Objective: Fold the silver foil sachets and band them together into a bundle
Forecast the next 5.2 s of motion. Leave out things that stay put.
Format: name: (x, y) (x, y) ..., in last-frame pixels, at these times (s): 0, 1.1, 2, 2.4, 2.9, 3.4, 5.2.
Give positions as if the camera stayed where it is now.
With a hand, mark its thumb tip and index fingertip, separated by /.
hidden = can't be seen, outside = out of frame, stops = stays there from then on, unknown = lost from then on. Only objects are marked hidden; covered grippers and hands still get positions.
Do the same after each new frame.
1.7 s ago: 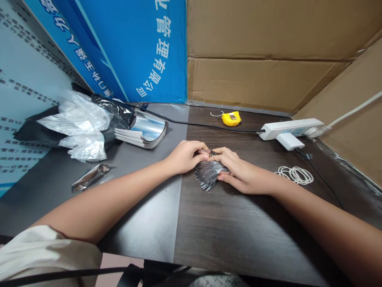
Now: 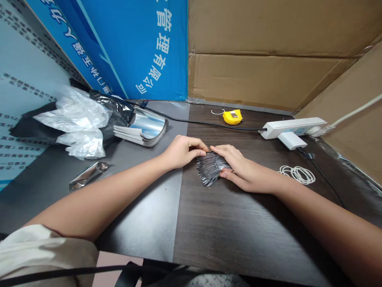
stack of folded silver foil sachets: (214, 167) (214, 169) (216, 162) (215, 161) (216, 162) (217, 161) (233, 226)
left hand: (206, 154)/(208, 153) (208, 158)/(206, 155) (218, 173)/(211, 158) (222, 170)/(210, 153) (222, 171)/(209, 158) (217, 169)/(208, 159) unknown
right hand: (219, 172)/(207, 146) (221, 168)/(210, 156) (221, 166)/(212, 156) (220, 167)/(208, 148) (219, 167)/(207, 151) (220, 170)/(217, 158) (248, 208)/(231, 204)

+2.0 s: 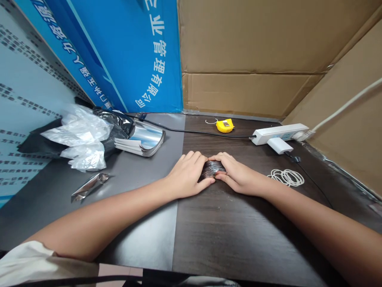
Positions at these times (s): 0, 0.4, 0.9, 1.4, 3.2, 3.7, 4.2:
stack of folded silver foil sachets: (211, 169) (211, 168) (212, 169) (212, 168) (222, 224) (244, 146) (243, 143)
right hand: (216, 173)/(208, 163) (215, 173)/(203, 155) (215, 173)/(203, 159) (216, 176)/(212, 164) (236, 208)/(221, 205) (250, 161)/(245, 150) (247, 146)/(237, 144)

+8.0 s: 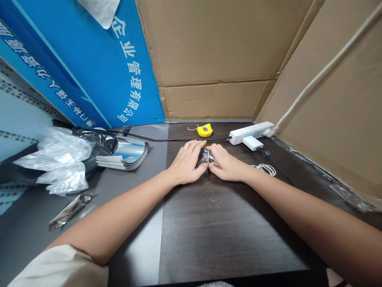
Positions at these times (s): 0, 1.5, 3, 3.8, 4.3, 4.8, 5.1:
stack of folded silver foil sachets: (207, 157) (207, 157) (211, 149) (218, 142) (213, 148) (209, 154) (209, 156)
white rubber band: (208, 157) (207, 156) (209, 153) (204, 150) (196, 156) (191, 153) (192, 160)
left hand: (205, 163)/(206, 144) (202, 162)/(201, 157) (208, 156)/(204, 161) (209, 148)/(212, 135) (184, 132)/(200, 140) (195, 146)/(209, 149) (202, 161)/(210, 150)
right hand: (209, 165)/(201, 153) (203, 163)/(208, 160) (210, 144)/(208, 148) (219, 138)/(217, 141) (212, 150)/(208, 146) (209, 161)/(211, 158) (209, 161)/(213, 159)

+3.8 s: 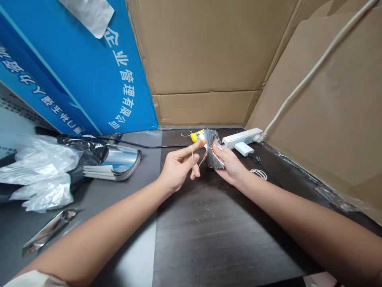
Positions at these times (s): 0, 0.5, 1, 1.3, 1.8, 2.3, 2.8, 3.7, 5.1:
stack of folded silver foil sachets: (211, 149) (206, 155) (203, 162) (203, 163) (201, 166) (197, 170) (199, 168) (200, 168) (199, 165)
white rubber band: (198, 158) (190, 163) (185, 161) (186, 167) (200, 174) (199, 171) (199, 168) (200, 167) (199, 165)
left hand: (203, 155)/(205, 143) (177, 139)/(194, 147) (188, 154)/(203, 156) (196, 169)/(204, 157) (213, 191)/(200, 164) (206, 177)/(196, 166) (197, 176)/(197, 163) (199, 175)/(198, 156) (198, 168)/(195, 164)
right hand: (212, 145)/(210, 147) (205, 158)/(202, 153) (203, 168)/(205, 165) (203, 169)/(207, 166) (200, 171)/(205, 171) (201, 178)/(198, 171) (202, 178)/(191, 156) (202, 179)/(197, 150) (199, 172)/(195, 159)

